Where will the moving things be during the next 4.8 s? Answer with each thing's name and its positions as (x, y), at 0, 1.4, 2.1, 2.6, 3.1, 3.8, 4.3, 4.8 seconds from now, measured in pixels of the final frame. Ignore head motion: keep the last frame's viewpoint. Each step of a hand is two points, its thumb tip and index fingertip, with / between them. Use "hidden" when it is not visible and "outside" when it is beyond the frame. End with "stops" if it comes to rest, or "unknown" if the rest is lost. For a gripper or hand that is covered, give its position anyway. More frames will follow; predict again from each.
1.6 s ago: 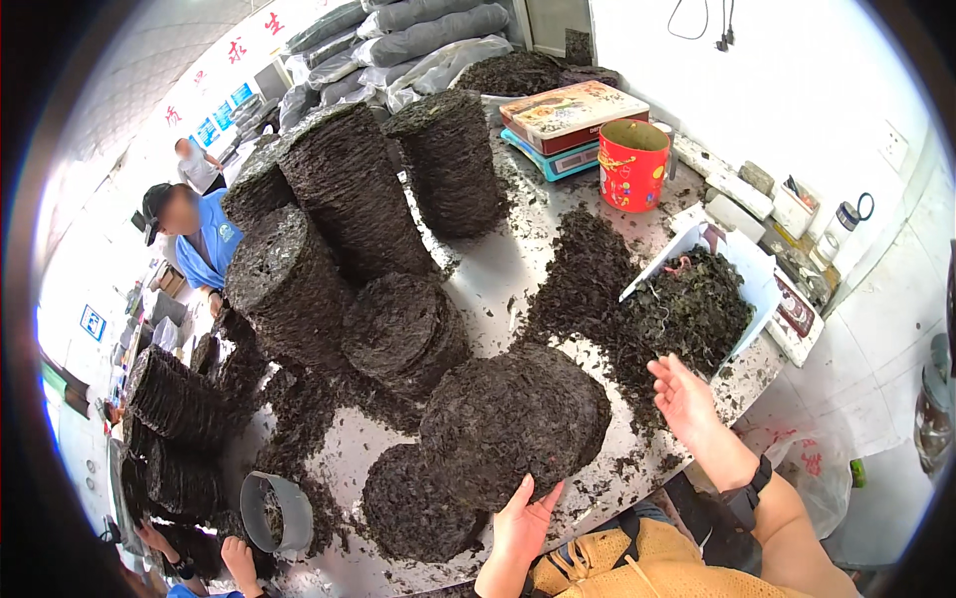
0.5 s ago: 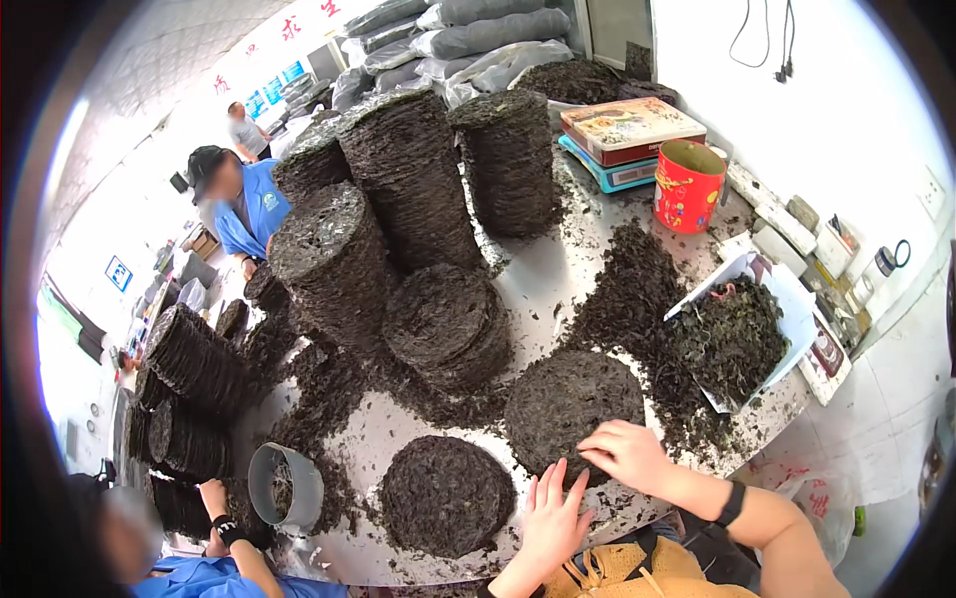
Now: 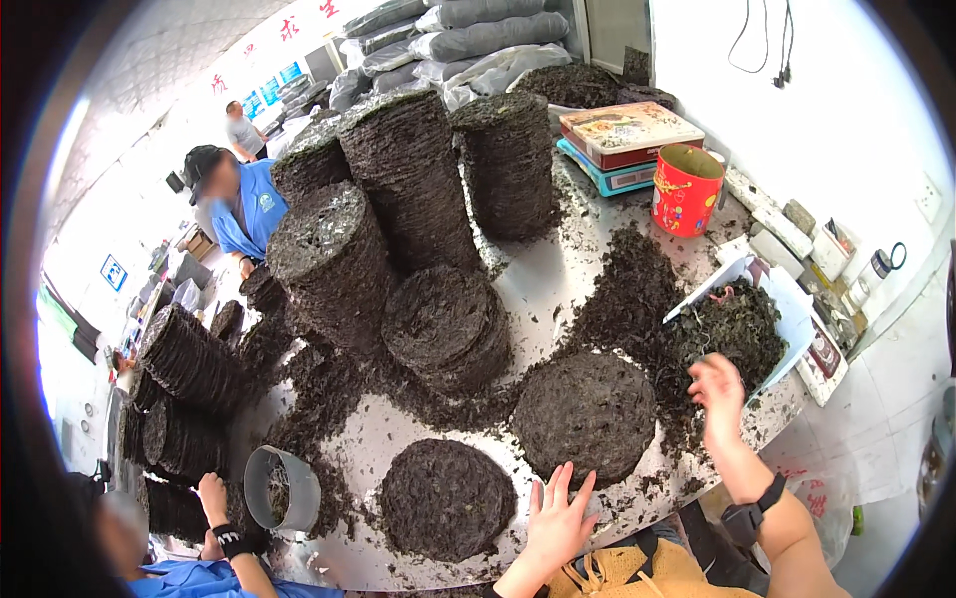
left hand: (596, 514)/(592, 474) (610, 478)/(617, 434) (613, 483)/(623, 440) (629, 476)/(630, 419) (624, 478)/(626, 421) (625, 479)/(628, 422) (627, 481)/(625, 422) (442, 541)/(382, 528)
right hand: (694, 378)/(693, 373) (712, 378)/(713, 371) (602, 401)/(605, 394) (617, 388)/(618, 384) (618, 400)/(623, 396) (599, 378)/(603, 371) (644, 398)/(642, 391) (482, 510)/(480, 503)

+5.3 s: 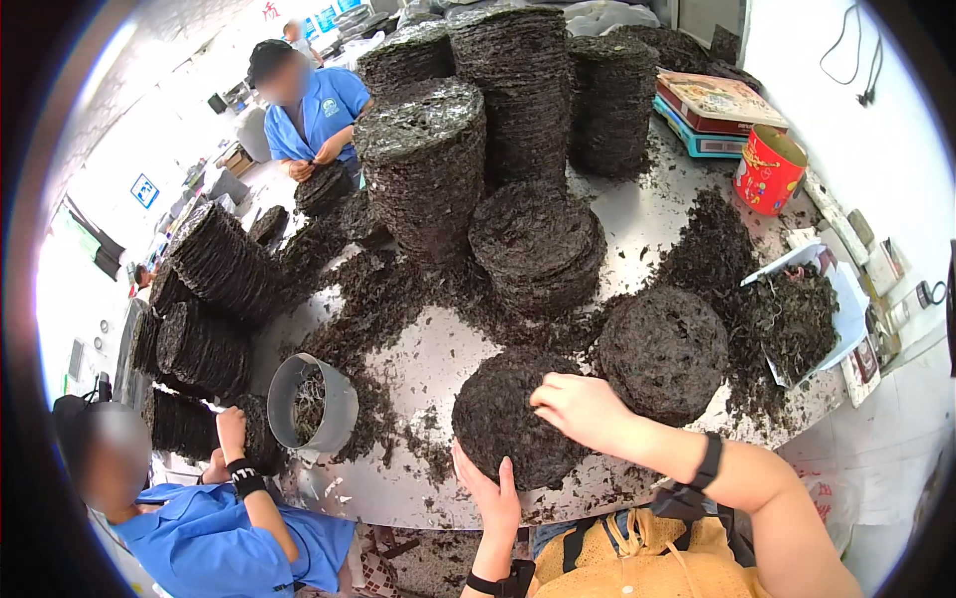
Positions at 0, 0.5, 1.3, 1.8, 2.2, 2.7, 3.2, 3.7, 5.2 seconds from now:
bunch of round dried seaweed cakes: (521, 417) (533, 415) (594, 381) (572, 394) (613, 379) (647, 436) (678, 454) (677, 438) (536, 415)
left hand: (507, 462)/(457, 445) (506, 462)/(472, 446) (544, 454)/(583, 439) (528, 440)/(570, 421) (563, 437)/(603, 414) (567, 474)/(583, 442) (640, 455)/(637, 430) (625, 439)/(612, 419) (483, 468)/(460, 440)
right hand: (545, 410)/(547, 402) (759, 304)/(753, 299) (579, 470)/(576, 456) (702, 410)/(702, 397) (691, 377)/(698, 339) (704, 382)/(689, 368) (667, 426)/(674, 418) (798, 343)/(790, 336) (594, 442)/(578, 431)

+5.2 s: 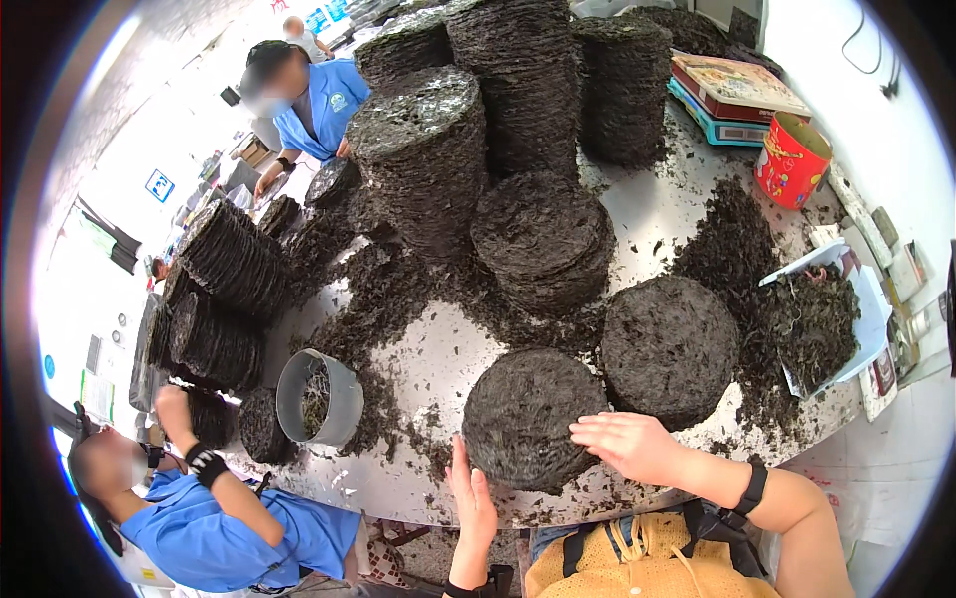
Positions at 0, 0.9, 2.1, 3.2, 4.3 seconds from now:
bunch of round dried seaweed cakes: (535, 419) (620, 389) (667, 447) (677, 435) (620, 391)
left hand: (480, 469)/(461, 439) (592, 456)/(588, 430) (617, 499)/(627, 457) (628, 486)/(624, 448) (613, 479)/(595, 428)
right hand: (594, 450)/(578, 437) (651, 467)/(654, 439) (681, 453)/(688, 447) (812, 361)/(806, 352) (637, 485)/(632, 454)

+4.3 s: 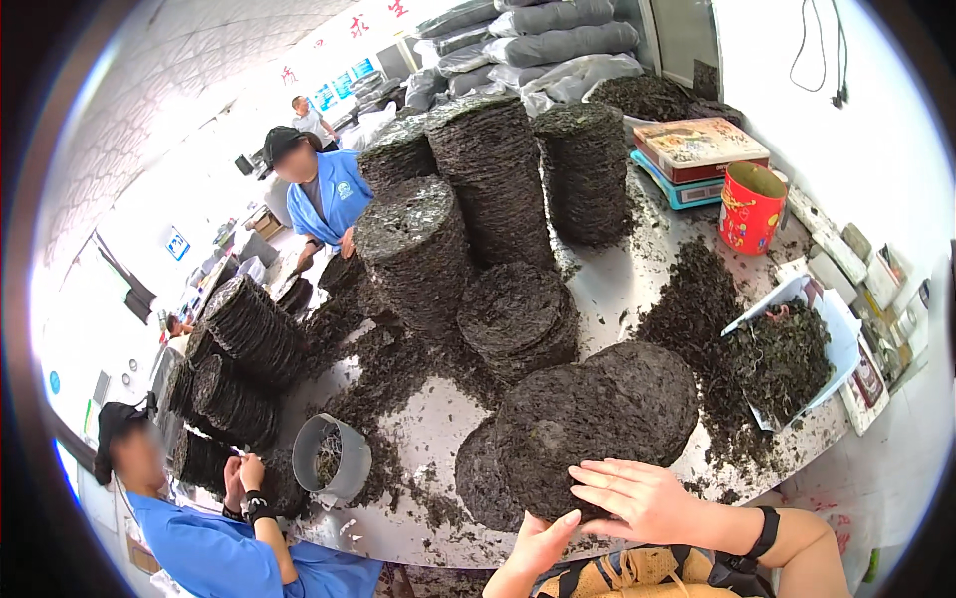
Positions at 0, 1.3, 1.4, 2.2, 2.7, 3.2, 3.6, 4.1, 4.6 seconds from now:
bunch of round dried seaweed cakes: (575, 441) (522, 441) (516, 434) (599, 447) (625, 465) (626, 455) (620, 464) (644, 467) (617, 450)
left hand: (577, 515)/(563, 475) (521, 496)/(520, 479) (522, 496)/(526, 479) (562, 509)/(561, 489) (599, 524)/(605, 494) (582, 519)/(598, 503) (576, 535)/(572, 514) (610, 535)/(621, 519) (575, 505)/(585, 486)
right hand: (593, 517)/(584, 490) (720, 375)/(713, 360) (703, 386)/(697, 377) (668, 430)/(665, 414) (662, 466)/(664, 455) (758, 399)/(757, 389) (709, 438)/(711, 436) (689, 454)/(691, 447) (785, 382)/(775, 380)

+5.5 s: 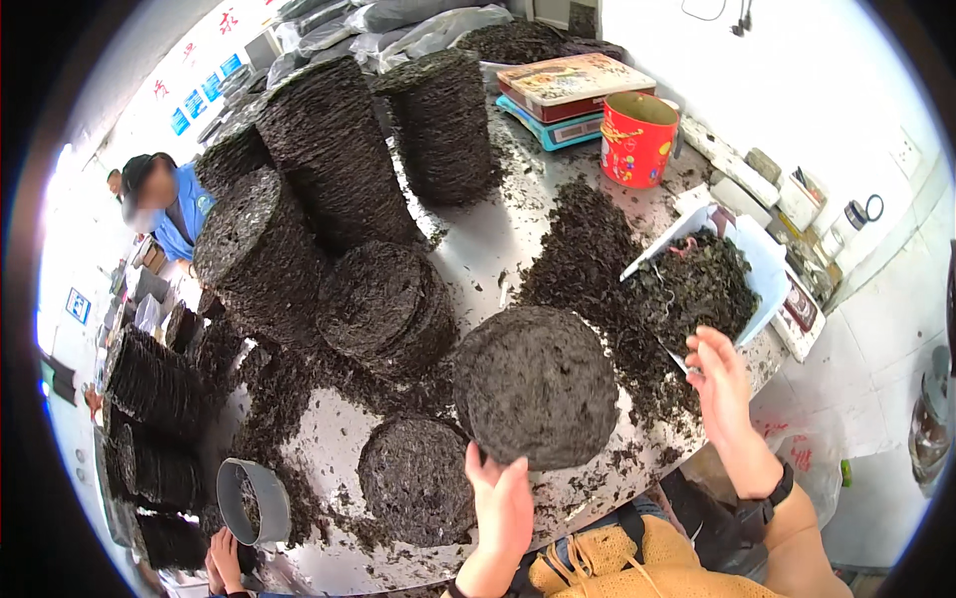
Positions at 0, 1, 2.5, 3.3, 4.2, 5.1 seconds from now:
bunch of round dried seaweed cakes: (417, 478) (429, 478) (407, 482) (419, 497) hidden (437, 496)
round dried seaweed cake: hidden hidden hidden (414, 453) (533, 369) (543, 363)
left hand: (516, 463)/(481, 437) (409, 517)/(371, 512) (438, 558)/(428, 541) (474, 555)/(437, 519) unknown
right hand: (700, 348)/(696, 333) (553, 487)/(535, 468) (609, 393)/(603, 374) (527, 494)/(509, 471) (603, 384)/(602, 379) (564, 380)/(565, 373)

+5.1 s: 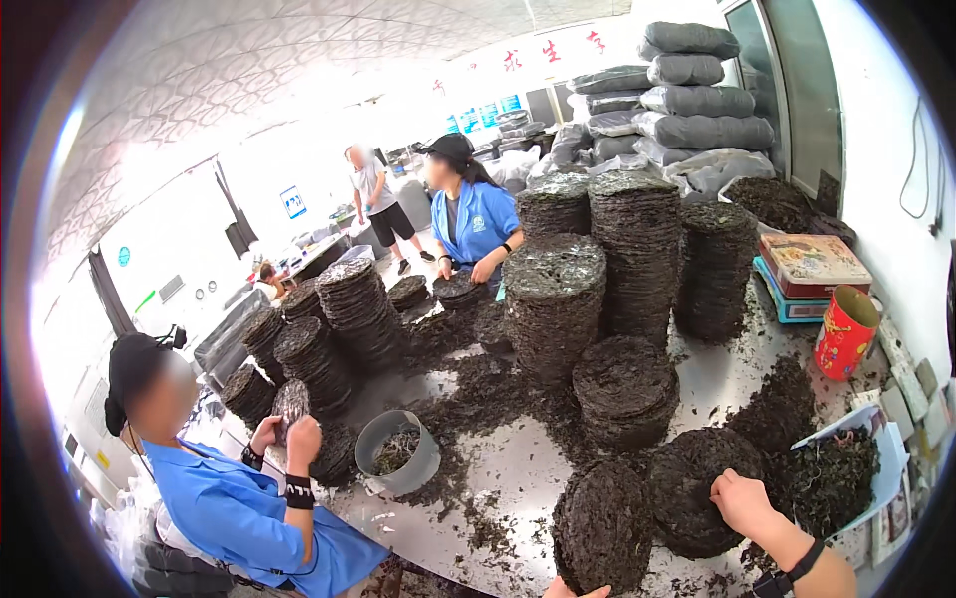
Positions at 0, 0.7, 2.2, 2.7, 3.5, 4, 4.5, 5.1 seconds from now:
bunch of round dried seaweed cakes: (602, 528) (607, 526) (605, 537) (596, 533) (572, 530) (585, 529) (572, 524) (575, 523)
round dried seaweed cake: hidden hidden hidden hidden (722, 476) (745, 463) hidden hidden
round dried seaweed cake: hidden hidden hidden hidden hidden (675, 478) (718, 480) (718, 482)
left hand: (606, 586)/(605, 558) (606, 587)/(603, 559) (574, 597)/(580, 568) (570, 591)/(572, 557) (541, 584)/(541, 556) (575, 579)/(563, 561) (562, 578)/(557, 567) (556, 572)/(550, 572)
right hand: (717, 503)/(721, 498) (799, 492)/(800, 490) outside/(624, 571) (643, 573)/(635, 551) (709, 544)/(703, 535) (719, 530)/(709, 522) (741, 517)/(743, 513) (825, 486)/(832, 478)

